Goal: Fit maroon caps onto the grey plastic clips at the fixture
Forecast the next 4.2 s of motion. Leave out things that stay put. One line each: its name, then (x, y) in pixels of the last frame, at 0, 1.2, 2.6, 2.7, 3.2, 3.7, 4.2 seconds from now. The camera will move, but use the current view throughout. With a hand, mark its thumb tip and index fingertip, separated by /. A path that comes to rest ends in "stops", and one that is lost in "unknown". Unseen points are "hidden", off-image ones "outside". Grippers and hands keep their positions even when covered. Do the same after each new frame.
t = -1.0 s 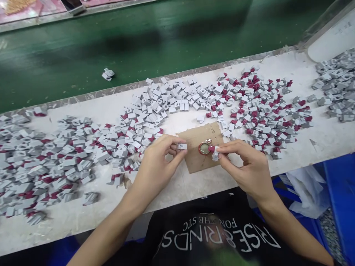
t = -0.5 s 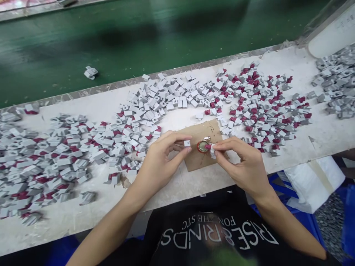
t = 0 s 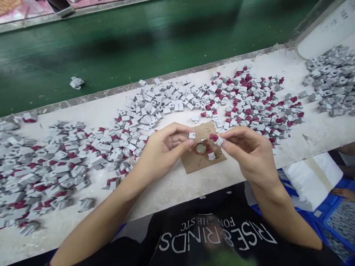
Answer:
grey plastic clip: (192, 135) (216, 113) (175, 37) stops
grey clip with maroon cap: (216, 139) (214, 128) (180, 32) stops
grey plastic clip: hidden hidden hidden hidden hidden (190, 120) (190, 127)
grey clip with maroon cap: hidden hidden (240, 106) (236, 121) (231, 140) (208, 148) (207, 147)
left hand: (196, 142)/(196, 134) (219, 132)/(211, 125) (184, 79)/(188, 75) (185, 95)/(188, 93) (186, 99)/(188, 97) (195, 124)/(196, 119) (195, 130)/(194, 124)
right hand: (219, 141)/(220, 138) (215, 127)/(217, 126) (241, 111)/(234, 104) (238, 126)/(232, 121) (233, 144)/(232, 140) (215, 152)/(207, 151) (214, 151)/(206, 151)

